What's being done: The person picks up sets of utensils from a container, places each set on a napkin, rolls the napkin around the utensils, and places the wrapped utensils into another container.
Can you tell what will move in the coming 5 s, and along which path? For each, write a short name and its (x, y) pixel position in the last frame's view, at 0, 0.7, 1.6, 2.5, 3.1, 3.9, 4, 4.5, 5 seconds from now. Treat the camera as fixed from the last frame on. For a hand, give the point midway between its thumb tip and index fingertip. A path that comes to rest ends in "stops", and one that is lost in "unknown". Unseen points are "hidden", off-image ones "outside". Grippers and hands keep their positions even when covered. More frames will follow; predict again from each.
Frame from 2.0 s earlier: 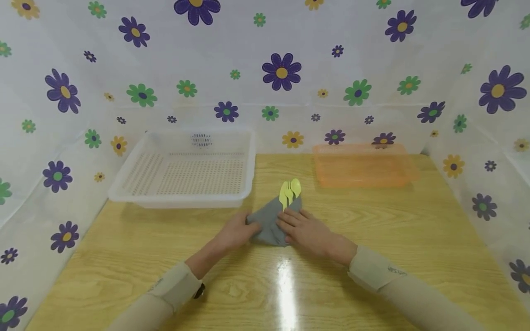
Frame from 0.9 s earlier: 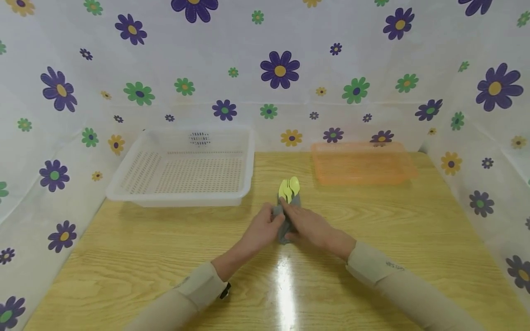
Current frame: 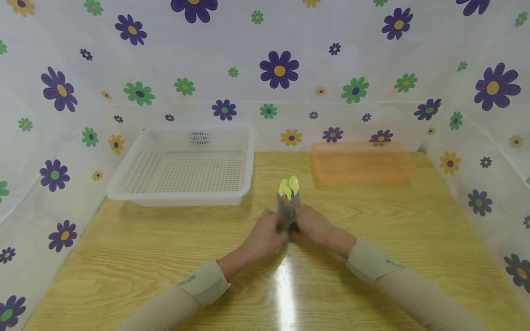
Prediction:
left hand: (275, 229) (279, 225) (281, 226) (283, 228) (282, 229) (286, 230) (284, 230) (281, 230) (284, 223)
right hand: (274, 212) (274, 212) (285, 220) (292, 207) (298, 221) (296, 228) stops

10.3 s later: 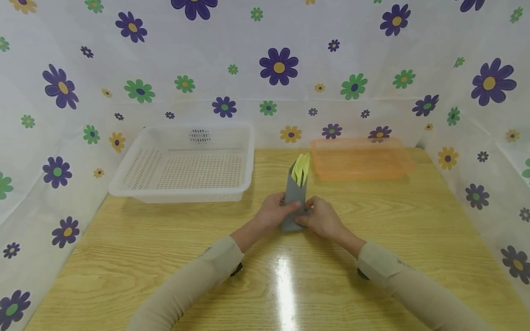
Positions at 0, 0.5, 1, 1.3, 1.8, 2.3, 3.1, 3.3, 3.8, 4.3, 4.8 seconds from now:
yellow utensils in gray napkin: (295, 194) (293, 180) (290, 173) (287, 172) (283, 168) (284, 167) (287, 170) (286, 169) stops
left hand: (288, 199) (288, 185) (285, 176) (283, 175) (280, 169) (281, 170) (284, 172) (284, 171) stops
right hand: (291, 211) (291, 197) (291, 190) (290, 188) (293, 184) (295, 185) (292, 184) (293, 184) (292, 188) (294, 187) (294, 191)

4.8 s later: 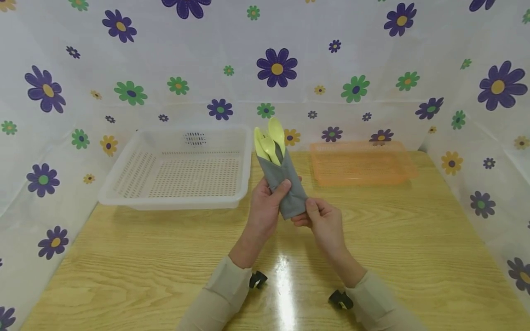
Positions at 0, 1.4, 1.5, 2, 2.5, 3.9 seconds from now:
yellow utensils in gray napkin: (282, 175) (273, 178) (273, 178) (277, 178) (271, 178) (226, 167)
left hand: (280, 175) (275, 177) (276, 177) (271, 174) (266, 176) (217, 169)
right hand: (293, 199) (280, 206) (280, 206) (282, 204) (275, 208) (251, 202)

